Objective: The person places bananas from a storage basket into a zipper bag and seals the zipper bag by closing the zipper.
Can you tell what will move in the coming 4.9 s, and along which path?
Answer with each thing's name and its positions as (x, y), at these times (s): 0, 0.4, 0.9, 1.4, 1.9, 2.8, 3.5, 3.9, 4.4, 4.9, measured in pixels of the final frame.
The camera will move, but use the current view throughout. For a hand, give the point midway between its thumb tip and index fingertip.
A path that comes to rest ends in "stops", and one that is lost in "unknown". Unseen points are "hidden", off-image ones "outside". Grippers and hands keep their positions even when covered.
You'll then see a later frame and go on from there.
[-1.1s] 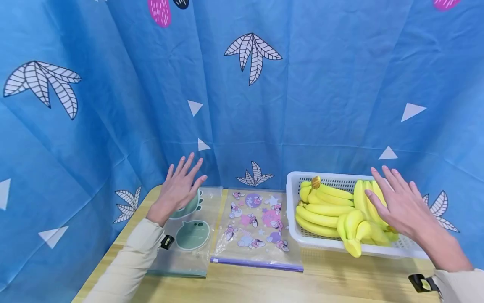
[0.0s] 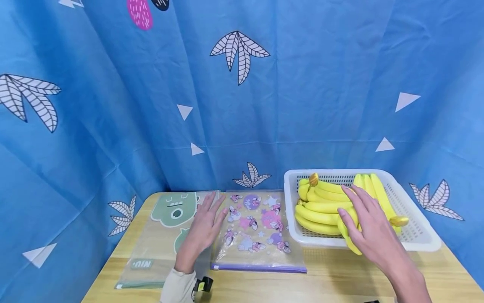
clear cartoon bag with purple zipper: (256, 231) (256, 231) (257, 230) (257, 229) (256, 228) (225, 197) (177, 191) (193, 190) (213, 188) (223, 199)
left hand: (222, 204) (242, 225) (259, 256) (254, 251) (244, 232) (204, 197) (150, 189) (168, 191) (204, 187) (231, 197)
right hand: (338, 199) (314, 211) (299, 224) (295, 235) (296, 236) (290, 234) (287, 237) stops

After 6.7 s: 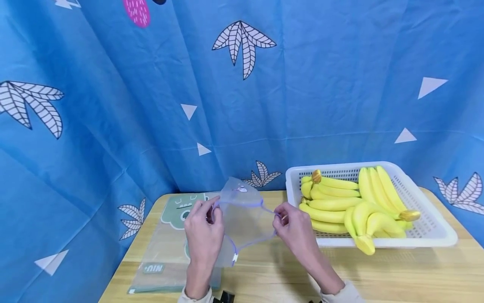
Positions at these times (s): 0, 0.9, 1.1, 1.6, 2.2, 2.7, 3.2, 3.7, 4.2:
clear cartoon bag with purple zipper: (242, 221) (242, 211) (245, 209) (255, 201) (232, 203) (238, 204) stops
left hand: (215, 203) (217, 204) (224, 201) (243, 215) (199, 196) (210, 197) (214, 196) (219, 196) (222, 198)
right hand: (273, 218) (274, 192) (271, 189) (277, 179) (262, 209) (263, 204) (303, 181) (337, 211) (352, 215)

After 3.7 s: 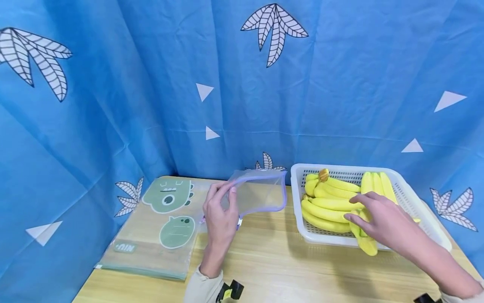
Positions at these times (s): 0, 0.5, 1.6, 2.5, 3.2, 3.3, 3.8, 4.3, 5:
clear cartoon bag with purple zipper: (252, 195) (253, 197) (254, 199) (266, 199) (263, 198) (263, 198) (262, 204) (262, 212) (256, 215)
banana bunch with yellow stem: (365, 229) (368, 224) (375, 192) (341, 189) (314, 198) (310, 198) (291, 211) (283, 222) (274, 239)
left hand: (232, 185) (235, 187) (236, 187) (245, 188) (248, 188) (249, 188) (251, 189) (256, 195) (252, 217)
right hand: (346, 211) (359, 216) (394, 179) (369, 179) (338, 185) (334, 187) (303, 202) (288, 216) (280, 242)

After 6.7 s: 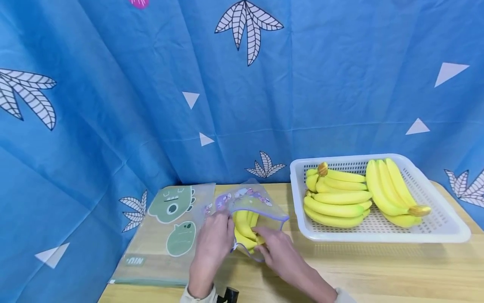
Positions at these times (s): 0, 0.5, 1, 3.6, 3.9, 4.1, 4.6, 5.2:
clear cartoon bag with purple zipper: (246, 215) (241, 217) (244, 216) (257, 209) (256, 209) stops
banana bunch with yellow stem: (247, 229) (238, 222) (234, 213) hidden (243, 189) stops
left hand: (228, 225) (220, 243) (228, 238) (229, 225) (225, 226) (225, 226) (227, 219) (228, 220)

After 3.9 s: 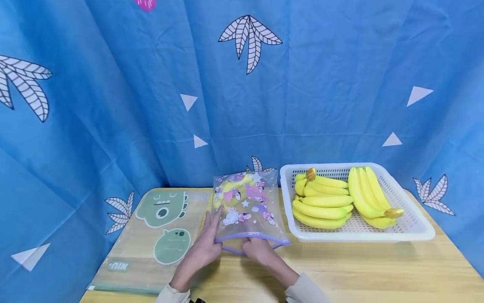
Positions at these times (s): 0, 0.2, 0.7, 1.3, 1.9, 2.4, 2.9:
banana bunch with brown stem: (371, 198) (371, 198) (371, 198) (371, 198) (371, 198) (373, 198) (383, 196)
right hand: (238, 237) (241, 244) (252, 241) (314, 205) unknown

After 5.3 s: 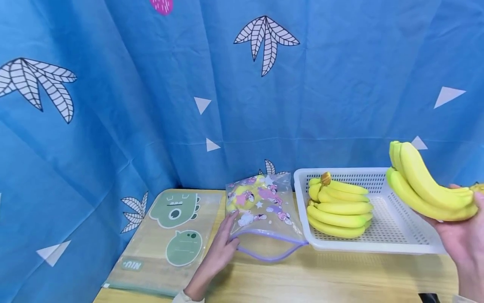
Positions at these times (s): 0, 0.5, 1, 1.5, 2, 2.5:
banana bunch with brown stem: hidden (411, 185) (395, 186) (377, 190) (381, 193) (384, 196)

